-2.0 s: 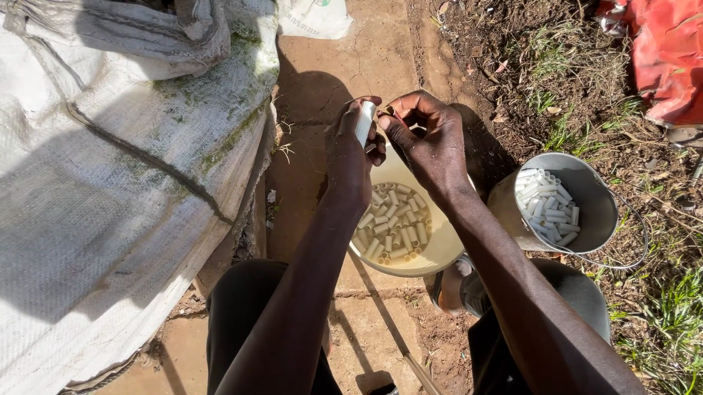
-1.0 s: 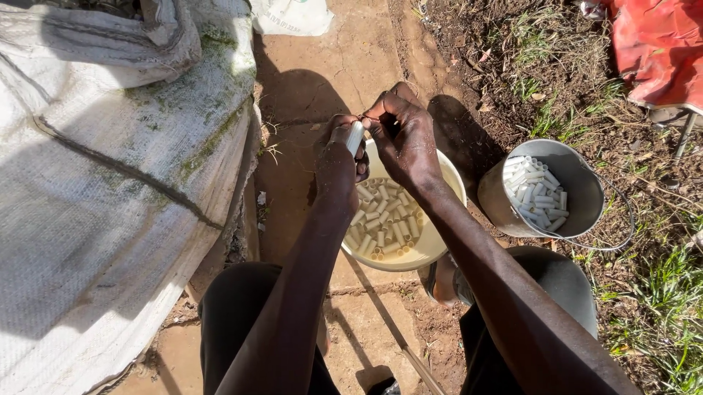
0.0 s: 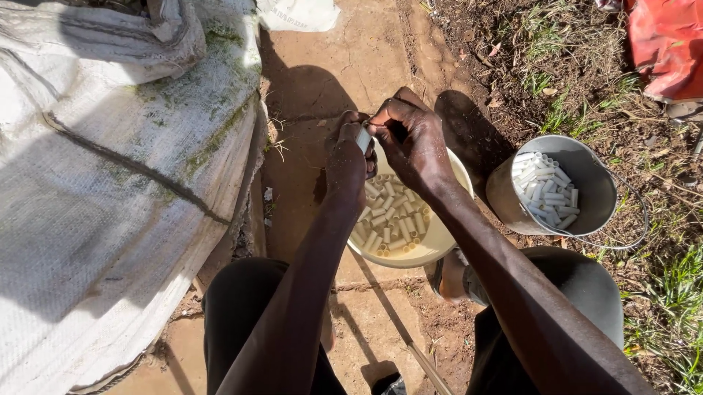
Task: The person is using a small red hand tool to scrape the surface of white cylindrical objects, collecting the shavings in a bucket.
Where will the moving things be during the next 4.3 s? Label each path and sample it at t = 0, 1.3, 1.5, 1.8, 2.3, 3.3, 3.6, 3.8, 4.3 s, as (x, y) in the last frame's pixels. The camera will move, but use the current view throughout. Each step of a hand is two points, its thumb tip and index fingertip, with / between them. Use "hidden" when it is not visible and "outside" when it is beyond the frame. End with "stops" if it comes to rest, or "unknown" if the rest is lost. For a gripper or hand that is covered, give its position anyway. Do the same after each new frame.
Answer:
white cylindrical tube: (364, 139) (358, 141) (357, 142) (363, 140) (368, 129) (349, 122) (351, 125) (351, 126) (339, 120)
small red scraping tool: (387, 128) (384, 128) (385, 134) (378, 123) (422, 126) (388, 131) (377, 120) (378, 118) (362, 129)
left hand: (357, 126)/(367, 123) (347, 123)/(368, 127) (348, 122)/(369, 131) (347, 121)/(371, 128) (349, 108)/(384, 105) (344, 109)/(354, 101) (343, 111)/(358, 109) (343, 109)/(360, 110) (325, 114)/(333, 117)
right hand: (368, 128)/(368, 129) (364, 123)/(367, 126) (360, 128)/(365, 130) (372, 113)/(375, 117) (416, 86)/(418, 96) (384, 101)/(381, 106) (364, 119)/(373, 111) (368, 115)/(368, 115) (358, 133)/(363, 121)

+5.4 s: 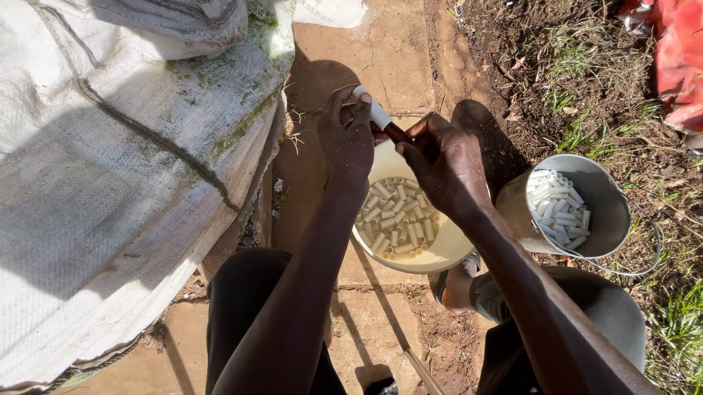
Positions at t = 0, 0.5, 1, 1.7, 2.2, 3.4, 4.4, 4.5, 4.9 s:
white cylindrical tube: (372, 108) (382, 112) (377, 103) (384, 110) (382, 128) (389, 130) (385, 122) (376, 117) (387, 121)
small red scraping tool: (395, 133) (400, 133) (396, 125) (403, 133) (398, 146) (399, 153) (396, 142) (394, 140) (401, 141)
left hand: (358, 96)/(358, 90) (370, 98)/(371, 95) (368, 93)/(366, 84) (375, 101)/(374, 94) (365, 73)/(379, 79) (382, 67)/(390, 85) (364, 55)/(389, 79) (362, 66)/(366, 79) (378, 51)/(378, 92)
right hand: (403, 149)/(409, 143) (402, 132)/(404, 143) (401, 128)/(399, 143) (412, 120)/(393, 145) (397, 147)/(400, 169) (402, 153)/(402, 184) (400, 143)/(397, 171) (408, 149)/(404, 173) (407, 147)/(404, 167)

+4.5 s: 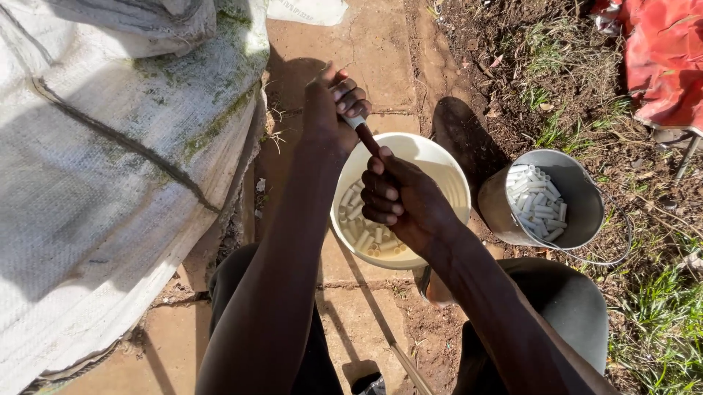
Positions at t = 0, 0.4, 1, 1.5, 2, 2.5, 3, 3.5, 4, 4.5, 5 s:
white cylindrical tube: (351, 115) (362, 119) (353, 114) (351, 130) (355, 131) (338, 117) (362, 100) (373, 136) (382, 191) (381, 198) (380, 206)
small red scraping tool: (367, 138) (373, 139) (373, 138) (360, 149) (364, 153) (389, 99) (386, 103) (385, 115) (358, 113) (370, 122) (361, 130)
left hand: (337, 64)/(341, 77) (351, 49)/(352, 91) (338, 58)/(349, 81) (321, 70)/(343, 95) (322, 65)/(349, 98) (302, 60)/(335, 85) (392, 80)/(399, 67) (376, 88)/(380, 87) (355, 84)/(364, 90) (377, 91)/(382, 98) (370, 94)/(378, 103)
right hand: (381, 148)/(378, 172) (381, 146)/(378, 166) (374, 146)/(379, 167) (366, 157)/(365, 185) (372, 163)/(371, 193) (408, 129)/(397, 158) (389, 148)/(397, 134) (378, 134)/(374, 131) (387, 193)/(388, 191) (383, 235)/(387, 231) (372, 215)/(383, 206)

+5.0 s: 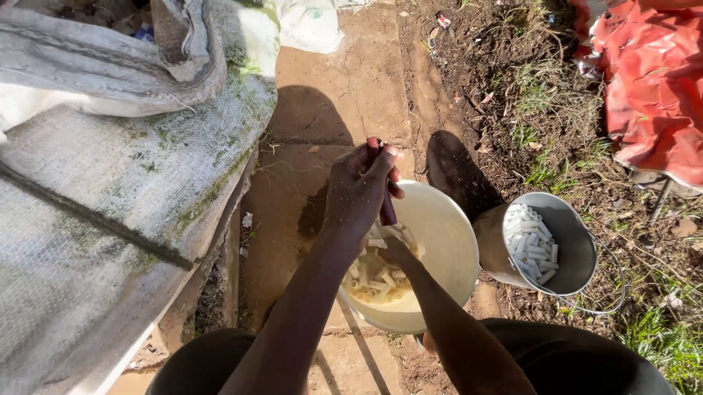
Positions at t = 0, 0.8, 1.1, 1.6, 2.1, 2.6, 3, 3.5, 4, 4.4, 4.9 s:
white cylindrical tube: (377, 242) (414, 219) (387, 226) (523, 231) hidden hidden hidden hidden hidden hidden hidden
small red scraping tool: (381, 187) (387, 186) (399, 188) (391, 195) (398, 198) (393, 196) (386, 198) (364, 207) (363, 208) (367, 227) (396, 240)
white cylindrical tube: hidden hidden hidden hidden hidden hidden hidden hidden (388, 239) (423, 219) (412, 188)
left hand: (394, 150)/(400, 159) (408, 156)/(407, 164) (419, 160)/(420, 166) (411, 170)/(410, 176) (417, 170)/(422, 176) (405, 165)/(416, 168) (395, 167)/(412, 174) (384, 173)/(394, 180) (373, 174)/(386, 179) (366, 205)/(370, 212) (396, 228)/(401, 234)
right hand: (369, 253)/(379, 241) (427, 211)/(399, 200) (386, 228)/(386, 220) (537, 234)/(533, 233) (486, 210)/(476, 200) (373, 241)/(374, 231) (366, 244)/(369, 244) (385, 258)/(388, 249) (399, 233)/(387, 233) (439, 202)/(405, 214) (405, 211)/(408, 232)

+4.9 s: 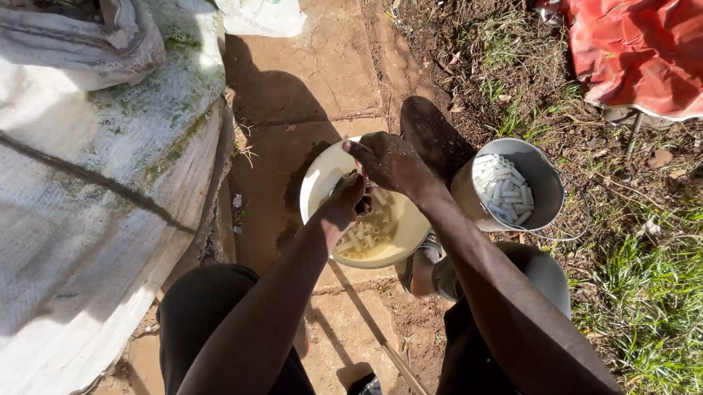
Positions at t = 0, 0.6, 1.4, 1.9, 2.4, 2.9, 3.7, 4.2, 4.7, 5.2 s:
small red scraping tool: (361, 197) (352, 158) (344, 163) (329, 150) (302, 155) (302, 144) (287, 135) (288, 131) (286, 132) (279, 126)
white cylindrical tube: (356, 142) (371, 140) (351, 151) (333, 141) (307, 137) (314, 133) (317, 125) (319, 125) (315, 123) (308, 128)
left hand: (359, 186)/(366, 192) (339, 139)/(366, 156) (336, 128)/(349, 145) (323, 111)/(343, 125) (292, 110)/(316, 124) (299, 106)/(320, 123) (305, 103)/(309, 120) (306, 106)/(306, 117) (305, 105)/(300, 117) (298, 97)/(291, 129)
right hand: (351, 162)/(360, 182) (374, 147)/(361, 135) (364, 138)/(359, 141) (337, 138)/(330, 128) (301, 156)/(304, 151) (311, 144)/(311, 147) (316, 143)/(321, 130) (317, 142)/(322, 128) (316, 129)/(320, 122) (315, 135)/(307, 142)

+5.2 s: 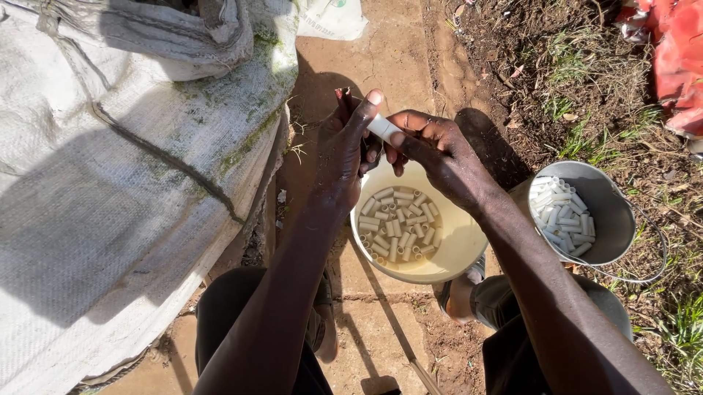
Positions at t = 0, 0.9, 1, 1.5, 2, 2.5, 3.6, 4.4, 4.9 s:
small red scraping tool: (354, 124) (369, 137) (371, 138) (377, 135) (392, 149) (450, 87) (402, 122) (407, 136) (417, 137)
white cylindrical tube: (383, 128) (390, 130) (394, 128) (408, 127) (413, 157) (398, 145) (377, 123) stops
left hand: (378, 96)/(364, 128) (352, 93)/(394, 114) (367, 98)/(398, 118) (395, 113)/(401, 116) (408, 145)/(414, 144) (392, 130)/(389, 137) (374, 102)/(387, 110) (378, 115)/(388, 123) (377, 109)/(390, 118)
right hand: (391, 136)/(380, 143) (406, 129)/(391, 152) (406, 127)/(395, 152) (423, 105)/(401, 142) (401, 123)/(387, 120) (481, 65)/(473, 69) (392, 133)/(397, 122) (388, 133)/(389, 136) (388, 131)/(390, 134)

